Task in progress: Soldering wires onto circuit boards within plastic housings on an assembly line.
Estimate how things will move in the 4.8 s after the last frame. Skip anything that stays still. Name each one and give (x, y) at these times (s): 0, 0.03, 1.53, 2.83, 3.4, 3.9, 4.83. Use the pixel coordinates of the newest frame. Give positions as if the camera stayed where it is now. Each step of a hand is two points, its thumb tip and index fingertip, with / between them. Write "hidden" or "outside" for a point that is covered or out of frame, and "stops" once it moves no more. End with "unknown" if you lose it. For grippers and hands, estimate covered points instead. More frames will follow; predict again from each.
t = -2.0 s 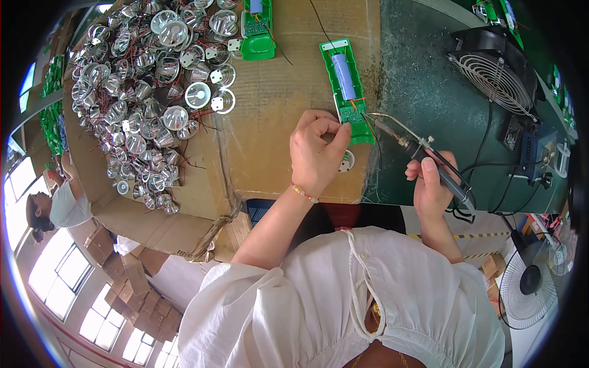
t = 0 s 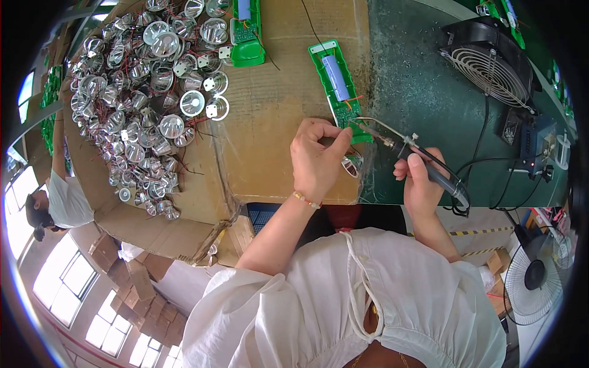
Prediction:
soldering iron with solder feeder: (427, 167) (428, 166) (446, 166) (415, 171) (404, 160) (403, 158) (409, 161)
silver LED reflector with wires: (351, 166) (351, 165) outside stops
left hand: (347, 130)/(342, 133) (347, 130)/(342, 133) outside (299, 131)/(295, 128) (318, 122)/(314, 125) (321, 120)/(317, 126) (323, 121)/(317, 124)
right hand: (413, 154)/(412, 151) (414, 154)/(413, 151) (437, 154)/(437, 153) (399, 159)/(402, 152) (389, 148)/(392, 145) (387, 146)/(390, 142) (394, 149)/(396, 146)

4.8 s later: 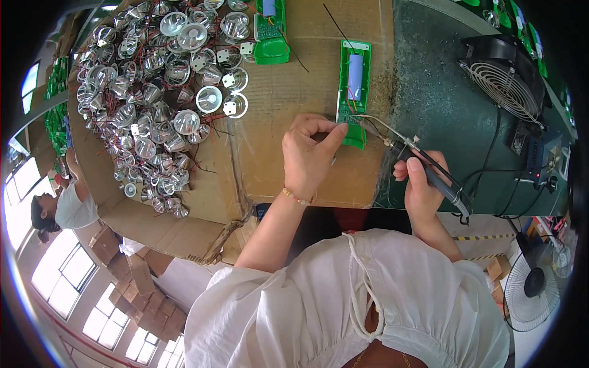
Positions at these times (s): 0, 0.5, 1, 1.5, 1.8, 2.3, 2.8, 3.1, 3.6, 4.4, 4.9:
soldering iron with solder feeder: (425, 168) (422, 170) (438, 175) (454, 176) (459, 173) (459, 160) (458, 147) (447, 155) (450, 166) (416, 165) (409, 161)
green housing with battery and circuit board: (353, 93) (353, 93) (353, 93) (347, 88) (364, 69) outside stops
green housing with battery and circuit board: hidden hidden hidden hidden outside outside (341, 76) (342, 93) stops
silver LED reflector with wires: (330, 161) (332, 161) (334, 160) (373, 79) (392, 34) outside stops
silver LED reflector with wires: (248, 51) (248, 51) (248, 51) (248, 51) (248, 51) (248, 51) (248, 51) (248, 51) (281, 135) hidden hidden
left hand: (342, 125)/(336, 127) (347, 127)/(341, 127) (346, 126)/(339, 127) (352, 123)/(327, 128) (367, 99)/(339, 105) outside (351, 109)/(329, 66) (250, 67)/(237, 50) (275, 138)/(264, 129) (325, 128)/(320, 129) (327, 123)/(320, 126)
right hand: (411, 156)/(413, 153) (410, 158)/(411, 155) (429, 162)/(429, 156) (448, 164)/(446, 158) (454, 161)/(452, 158) unknown

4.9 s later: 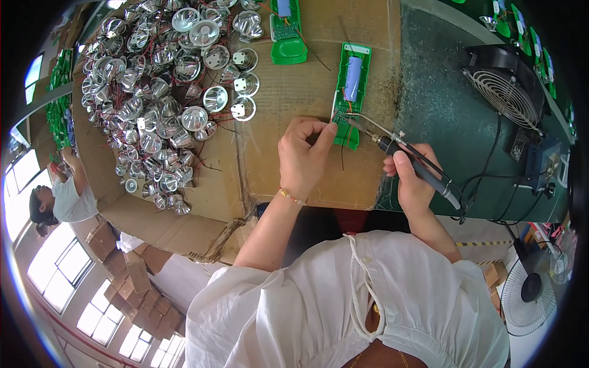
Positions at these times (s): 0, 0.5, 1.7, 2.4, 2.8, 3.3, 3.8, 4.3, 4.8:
soldering iron with solder feeder: (412, 165) (421, 170) (431, 173) (460, 175) (462, 177) (461, 164) (450, 176) (429, 187) (422, 175)
green housing with battery and circuit board: (351, 96) (351, 96) (351, 96) outside outside stops
green housing with battery and circuit board: outside outside outside outside outside (359, 105) stops
silver LED reflector with wires: hidden hidden (318, 146) (405, 32) outside stops
silver LED reflector with wires: outside outside outside outside outside outside outside (334, 160) (336, 169)
left hand: (333, 124)/(326, 128) (331, 124)/(326, 128) (340, 132)/(334, 133) (388, 5)/(381, 11) outside (312, 94)/(290, 71) (221, 17)/(220, 13) (333, 146)/(330, 141) (346, 138)/(343, 134)
right hand: (398, 151)/(401, 149) (410, 158)/(412, 154) (422, 160)/(422, 155) (454, 161)/(453, 160) (458, 165)/(456, 164) (453, 151)/(451, 149) (438, 164)/(438, 159) (415, 174)/(417, 169) (408, 161)/(410, 158)

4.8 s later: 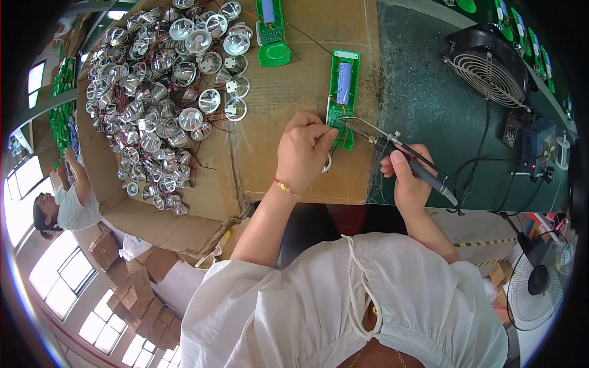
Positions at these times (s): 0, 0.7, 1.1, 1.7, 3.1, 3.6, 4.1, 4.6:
soldering iron with solder feeder: (410, 164) (416, 164) (421, 167) (417, 170) (443, 165) (448, 154) (434, 155) (417, 161)
green housing with battery and circuit board: (342, 99) (342, 99) (342, 99) (342, 99) outside outside stops
green housing with battery and circuit board: outside outside outside outside outside (339, 21) (343, 83) (343, 83)
silver LED reflector with wires: (325, 163) (324, 163) (323, 163) hidden outside outside stops
left hand: (334, 133)/(331, 130) (335, 131)/(333, 128) (334, 140)/(331, 135) (335, 132)/(328, 133) outside (341, 59)/(340, 19) outside/(214, 2) (316, 124)/(312, 119)
right hand: (395, 150)/(398, 149) (400, 147)/(399, 146) (405, 152)/(404, 150) (400, 156)/(402, 154) (434, 152)/(433, 152) (439, 140)/(437, 139) (421, 141)/(421, 139) (400, 149)/(403, 146)

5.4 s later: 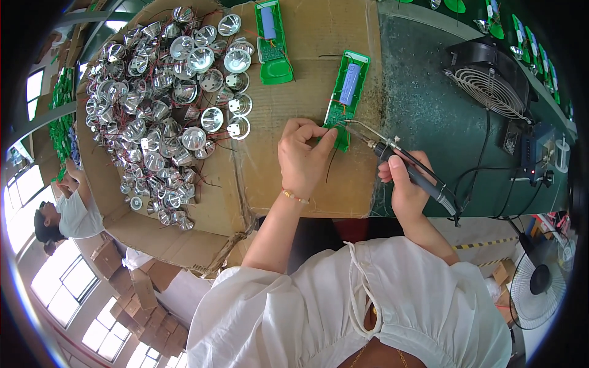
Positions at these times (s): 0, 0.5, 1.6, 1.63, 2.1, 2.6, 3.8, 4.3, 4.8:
soldering iron with solder feeder: (410, 169) hidden (411, 163) (411, 162) (412, 164) (431, 166) hidden (434, 177) (420, 167)
silver LED reflector with wires: hidden hidden (322, 172) (322, 172) (322, 170) (385, 1) stops
silver LED reflector with wires: (237, 61) (237, 61) (237, 61) (237, 61) (237, 61) (237, 61) (237, 61) (327, 168) (338, 165)

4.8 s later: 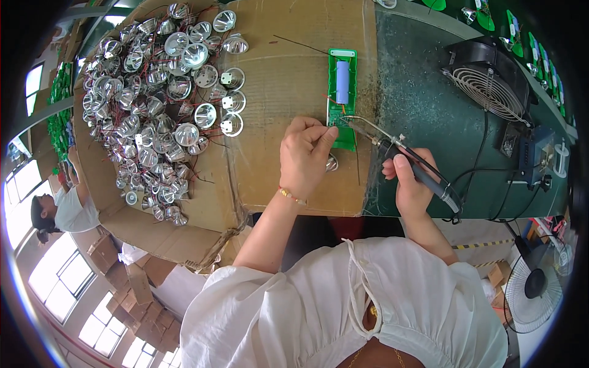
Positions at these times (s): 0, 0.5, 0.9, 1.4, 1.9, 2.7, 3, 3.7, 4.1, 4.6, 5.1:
soldering iron with solder feeder: (414, 167) (418, 168) (418, 169) (424, 171) (421, 172) (417, 161) (427, 165) (447, 161) (447, 160) (447, 156) (441, 172)
green housing with battery and circuit board: (341, 98) (341, 98) (341, 98) (341, 98) (341, 98) (341, 98) (341, 98) outside outside outside outside
silver LED reflector with wires: (330, 163) (334, 168) (335, 164) (335, 163) (334, 163) (331, 165) (329, 165) (324, 39) (324, 15) outside outside
left hand: (335, 131)/(331, 131) (340, 135)/(337, 132) (341, 134)/(337, 134) (341, 133)/(338, 134) (343, 136)/(338, 136) (338, 130)/(335, 136) (338, 129)/(335, 135) (311, 13)/(311, 19) outside (317, 110)/(306, 117) (233, 40)/(231, 40)
right hand: (397, 154)/(400, 151) (402, 156)/(404, 152) (403, 156)/(404, 153) (408, 158)/(410, 154) (407, 158)/(408, 154) (400, 147)/(398, 144) (413, 150)/(411, 146) (438, 146)/(435, 144) (440, 146)/(438, 145) (438, 141)/(436, 140) (430, 156)/(429, 154)

